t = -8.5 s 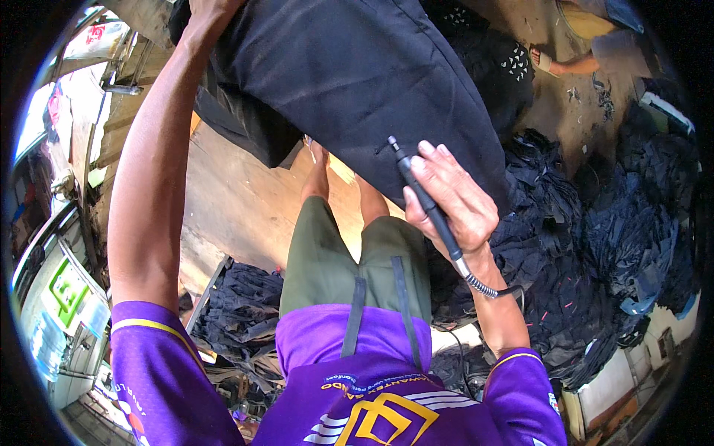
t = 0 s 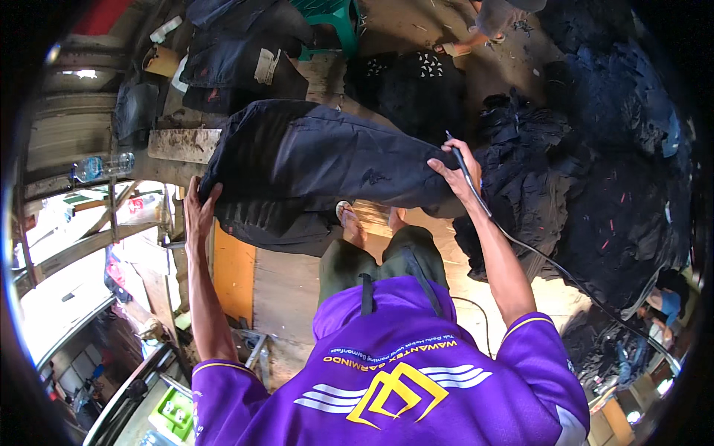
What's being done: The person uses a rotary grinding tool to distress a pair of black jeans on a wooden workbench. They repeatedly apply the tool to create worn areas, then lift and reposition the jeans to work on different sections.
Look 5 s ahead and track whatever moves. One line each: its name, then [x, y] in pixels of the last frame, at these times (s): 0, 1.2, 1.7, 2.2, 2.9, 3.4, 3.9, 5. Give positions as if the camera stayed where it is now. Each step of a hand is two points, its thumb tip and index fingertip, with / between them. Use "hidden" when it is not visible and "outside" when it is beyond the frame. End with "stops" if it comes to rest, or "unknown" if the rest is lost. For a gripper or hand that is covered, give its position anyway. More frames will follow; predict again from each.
black jeans: [318, 162] [338, 167] [296, 156] [304, 157] [299, 157] [302, 159] stops
rotary grinding tool: [466, 173] [400, 169] [313, 178] [340, 169] [328, 172] [328, 172] [329, 165] [330, 160]
left hand: [223, 181]/[210, 179] [282, 175]/[270, 167] [242, 136]/[224, 135] [238, 117]/[224, 122] stops
right hand: [433, 162]/[451, 145] [377, 190]/[388, 157] [300, 185]/[298, 164] [328, 167]/[319, 157] [322, 169]/[306, 162] [322, 170]/[306, 163] [322, 168]/[307, 160] [322, 164]/[310, 155]

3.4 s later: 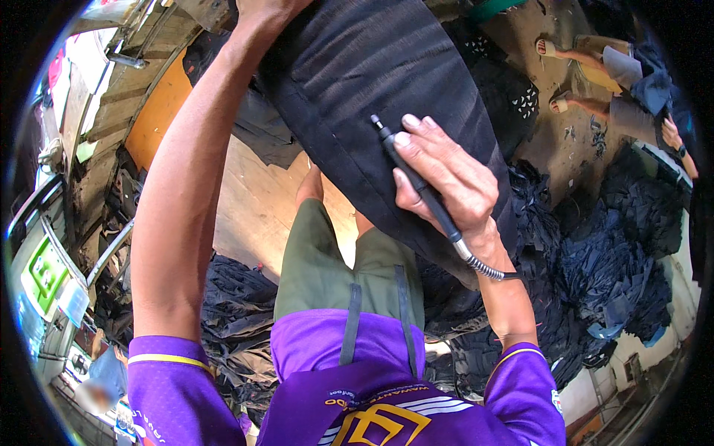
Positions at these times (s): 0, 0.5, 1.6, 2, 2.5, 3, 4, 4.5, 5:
rotary grinding tool: [419, 184] [432, 177] [441, 173] [438, 177] [444, 178] [441, 184] [435, 176] [425, 181] [432, 180]
right hand: [407, 161]/[403, 137] [409, 160]/[408, 134] [418, 157]/[422, 132] [419, 161]/[421, 136] [423, 161]/[426, 136] [428, 161]/[433, 137] [420, 161]/[424, 134] [416, 156]/[419, 129] [424, 155]/[429, 129]

